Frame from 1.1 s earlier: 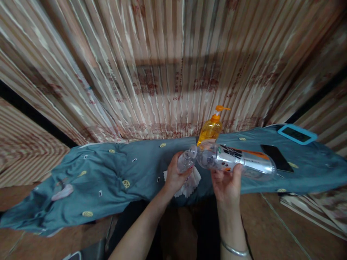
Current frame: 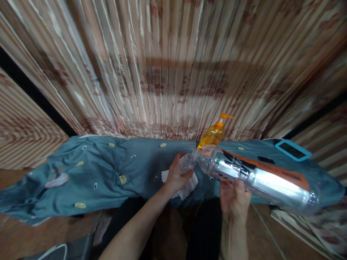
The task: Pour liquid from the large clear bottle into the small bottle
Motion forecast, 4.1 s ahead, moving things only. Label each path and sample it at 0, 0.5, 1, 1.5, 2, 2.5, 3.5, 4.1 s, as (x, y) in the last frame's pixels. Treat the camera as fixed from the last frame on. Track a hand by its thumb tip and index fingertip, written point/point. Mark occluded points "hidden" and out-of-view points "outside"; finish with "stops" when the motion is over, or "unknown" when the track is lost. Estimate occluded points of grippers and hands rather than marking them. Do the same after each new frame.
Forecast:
large clear bottle with silver and orange label: (254, 178) (259, 182) (265, 190) (266, 192) (264, 193) (265, 193) (265, 191) (266, 189)
right hand: (234, 178)/(239, 169) (230, 180)/(240, 168) (227, 184)/(243, 170) (227, 186)/(241, 178) (226, 187)/(241, 180) (226, 188)/(239, 181) (226, 190)/(235, 182) (228, 190)/(238, 186)

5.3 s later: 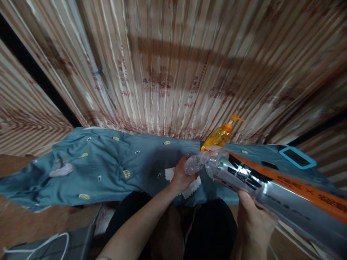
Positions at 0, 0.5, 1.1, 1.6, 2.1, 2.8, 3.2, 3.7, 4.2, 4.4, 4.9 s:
large clear bottle with silver and orange label: (277, 194) (277, 193) (276, 194) (275, 193) (272, 192) stops
right hand: (236, 190)/(242, 186) (235, 190)/(244, 186) (235, 191)/(245, 185) (237, 190)/(248, 183) (234, 191)/(244, 183) (234, 189)/(250, 181) (233, 189)/(252, 179) (232, 188)/(248, 179) (233, 189)/(242, 182) (236, 190)/(249, 180) (234, 189)/(242, 186)

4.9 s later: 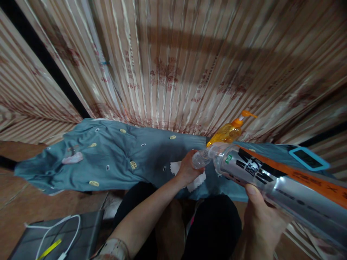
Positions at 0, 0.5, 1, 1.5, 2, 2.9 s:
right hand: (242, 185)/(250, 183) (241, 186)/(252, 182) (242, 185)/(252, 181) (240, 186)/(259, 180) (241, 185)/(260, 179) (241, 183)/(253, 179)

